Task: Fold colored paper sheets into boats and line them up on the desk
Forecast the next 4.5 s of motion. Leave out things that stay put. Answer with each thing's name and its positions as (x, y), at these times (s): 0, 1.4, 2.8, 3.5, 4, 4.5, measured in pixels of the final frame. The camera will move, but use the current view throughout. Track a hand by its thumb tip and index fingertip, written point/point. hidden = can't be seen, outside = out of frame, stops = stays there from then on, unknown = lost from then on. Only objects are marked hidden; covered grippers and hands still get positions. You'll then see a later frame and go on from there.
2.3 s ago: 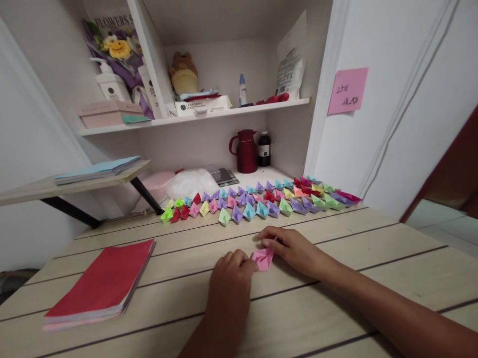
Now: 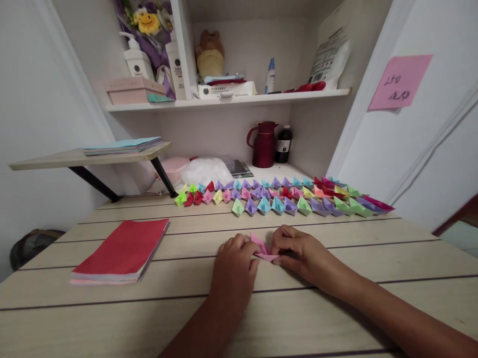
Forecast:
pink paper boat: (263, 250) (261, 249) (224, 223) (224, 209) stops
left hand: (253, 260)/(262, 254) (245, 250)/(253, 240) (224, 233)/(228, 238) (222, 215)/(227, 218) (223, 216)/(226, 217) (225, 218)/(224, 206)
right hand: (275, 257)/(276, 261) (285, 252)/(271, 245) (275, 248)/(268, 247) (274, 249)/(270, 254) stops

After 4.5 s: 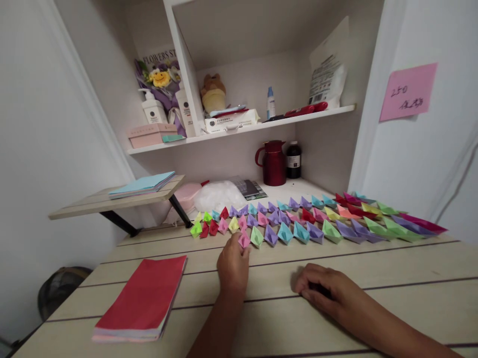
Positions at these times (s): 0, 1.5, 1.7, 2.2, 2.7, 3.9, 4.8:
red paper sheet: (145, 291) (145, 291) (145, 291) (145, 291) (145, 291) (156, 286) (150, 292)
left hand: (245, 251)/(242, 237) (237, 260)/(243, 255) (237, 259)/(243, 254) (237, 259)/(242, 256) (235, 257)/(237, 262) (151, 316)/(163, 296) (159, 333)/(166, 296)

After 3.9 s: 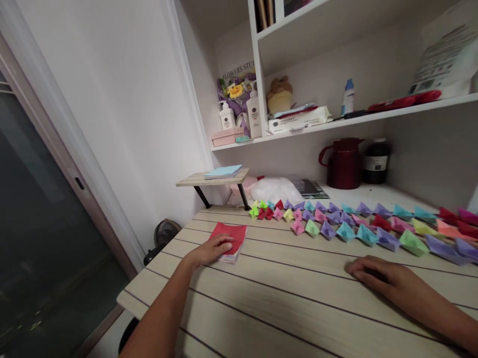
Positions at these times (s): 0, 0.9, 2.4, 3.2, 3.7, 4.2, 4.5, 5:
red paper sheet: (230, 236) (226, 238) (352, 280) (347, 271) (342, 298) (355, 263) (342, 262) (336, 264)
left hand: (233, 247)/(236, 242) (236, 258)/(238, 243) (316, 239)/(331, 245) (318, 249)/(321, 250) (322, 256)/(326, 264) (320, 249)/(289, 226) (333, 261)/(315, 235) (331, 262)/(316, 240)
right hand: (355, 273)/(349, 277) (355, 273)/(349, 277) (365, 264)/(351, 258) (367, 260)/(347, 246) (377, 254)/(368, 278) (378, 252)/(377, 239) (368, 259)/(365, 252) (362, 271)/(351, 252)

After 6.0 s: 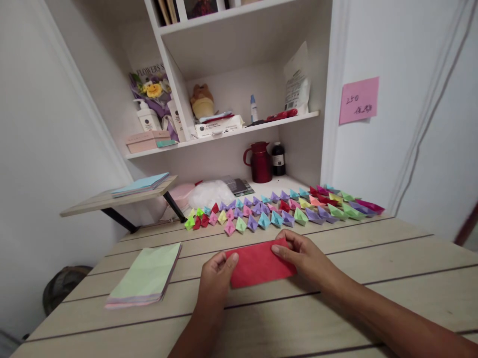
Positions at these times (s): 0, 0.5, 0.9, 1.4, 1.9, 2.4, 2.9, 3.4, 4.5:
red paper sheet: (258, 264) (253, 268) (260, 280) (270, 283) (267, 280) (268, 281) (274, 276) (271, 275) (264, 257)
left hand: (240, 255)/(242, 259) (237, 253)/(239, 253) (232, 257)/(239, 253) (253, 292)/(271, 294) (251, 292)/(275, 298) (253, 291)/(274, 287) (252, 297)/(278, 290) (254, 295)/(276, 285) (258, 269)/(262, 280)
right hand: (273, 247)/(280, 252) (271, 264)/(275, 261) (285, 275)/(280, 284) (293, 281)/(284, 288) (275, 271)/(282, 272) (273, 272)/(280, 270) (288, 252)/(286, 250) (277, 262)/(277, 258) (272, 246)/(265, 243)

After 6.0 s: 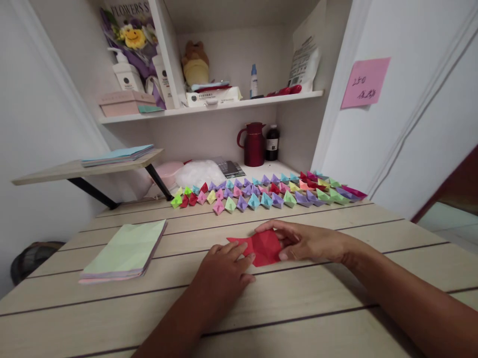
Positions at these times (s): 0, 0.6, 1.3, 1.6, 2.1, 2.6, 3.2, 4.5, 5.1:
red paper sheet: (261, 249) (254, 251) (252, 252) (252, 249) (250, 251) (248, 252) (244, 231) (248, 239) (249, 241)
left hand: (253, 279)/(255, 263) (249, 278)/(253, 269) (249, 279)/(254, 250) (245, 280)/(259, 260) (248, 283)/(258, 264) (248, 275)/(258, 272) (221, 238)/(221, 227) (236, 239)/(235, 250) (237, 239)/(236, 241)
right hand: (281, 259)/(257, 233) (270, 252)/(263, 254) (255, 242)/(262, 243) (258, 237)/(263, 232) (254, 235)/(250, 233) (248, 250)/(249, 242) (247, 230)/(258, 235) (263, 222)/(249, 216) (252, 242)/(259, 242)

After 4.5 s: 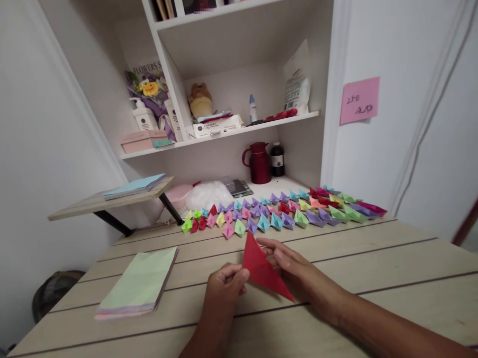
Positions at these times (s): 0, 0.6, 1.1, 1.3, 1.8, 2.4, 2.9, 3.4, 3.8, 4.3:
red paper sheet: (261, 268) (262, 271) (263, 270) (263, 271) (249, 262) (265, 281) (271, 285) (271, 285) (270, 283) (265, 286)
left hand: (249, 269)/(249, 281) (250, 268)/(249, 270) (251, 271)/(252, 280) (252, 268)/(251, 270) (240, 264)/(239, 274) (251, 273)/(256, 287) (258, 275)/(259, 292) (258, 273)/(259, 294) (255, 273)/(256, 287) (250, 271)/(246, 297)
right hand: (274, 251)/(260, 242) (265, 273)/(273, 272) (265, 272)/(273, 273) (265, 272)/(273, 274) (273, 249)/(268, 260) (278, 250)/(266, 236) (276, 257)/(266, 242) (274, 261)/(272, 265) (274, 276)/(262, 248) (269, 275)/(260, 252)

